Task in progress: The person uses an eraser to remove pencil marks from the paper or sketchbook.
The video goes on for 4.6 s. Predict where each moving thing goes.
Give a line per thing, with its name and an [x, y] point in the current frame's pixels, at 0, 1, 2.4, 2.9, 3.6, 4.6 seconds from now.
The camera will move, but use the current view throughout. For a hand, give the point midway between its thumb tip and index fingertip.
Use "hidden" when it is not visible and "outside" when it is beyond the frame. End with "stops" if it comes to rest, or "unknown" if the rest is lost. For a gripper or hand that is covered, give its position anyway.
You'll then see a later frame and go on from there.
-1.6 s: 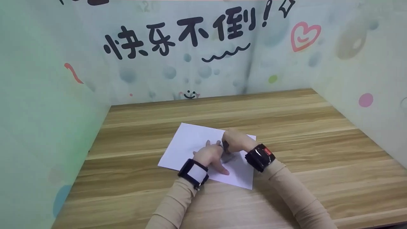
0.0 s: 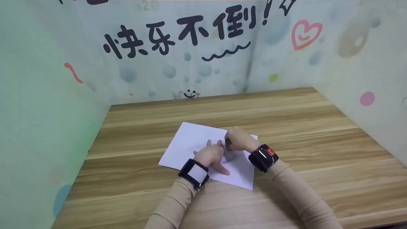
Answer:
dark gray eraser: [228, 144] [232, 149] [235, 147] [236, 130] [233, 141] [229, 144]
left hand: [226, 157] [226, 154] [225, 154] [216, 156] [214, 153] [222, 152]
right hand: [229, 144] [233, 148] [235, 142] [235, 129] [230, 139] [229, 142]

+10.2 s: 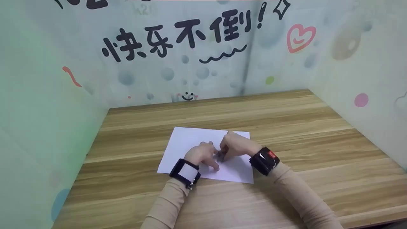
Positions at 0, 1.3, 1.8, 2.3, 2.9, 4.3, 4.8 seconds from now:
dark gray eraser: [221, 155] [219, 154] [218, 159] [221, 152] [231, 142] [223, 153] [222, 153]
right hand: [222, 154] [221, 153] [221, 154] [224, 149] [231, 142] [227, 149] [225, 149]

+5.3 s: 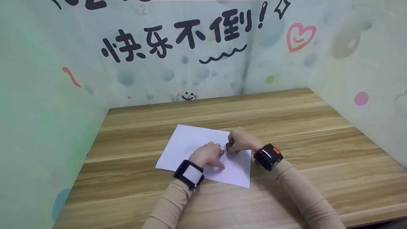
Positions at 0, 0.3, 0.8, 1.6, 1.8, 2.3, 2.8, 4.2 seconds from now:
dark gray eraser: [229, 147] [231, 148] [229, 155] [234, 148] [232, 155] [232, 149] [233, 147] [251, 134]
right hand: [230, 149] [231, 149] [232, 152] [234, 150] [233, 152] [234, 148] [235, 149] [249, 134]

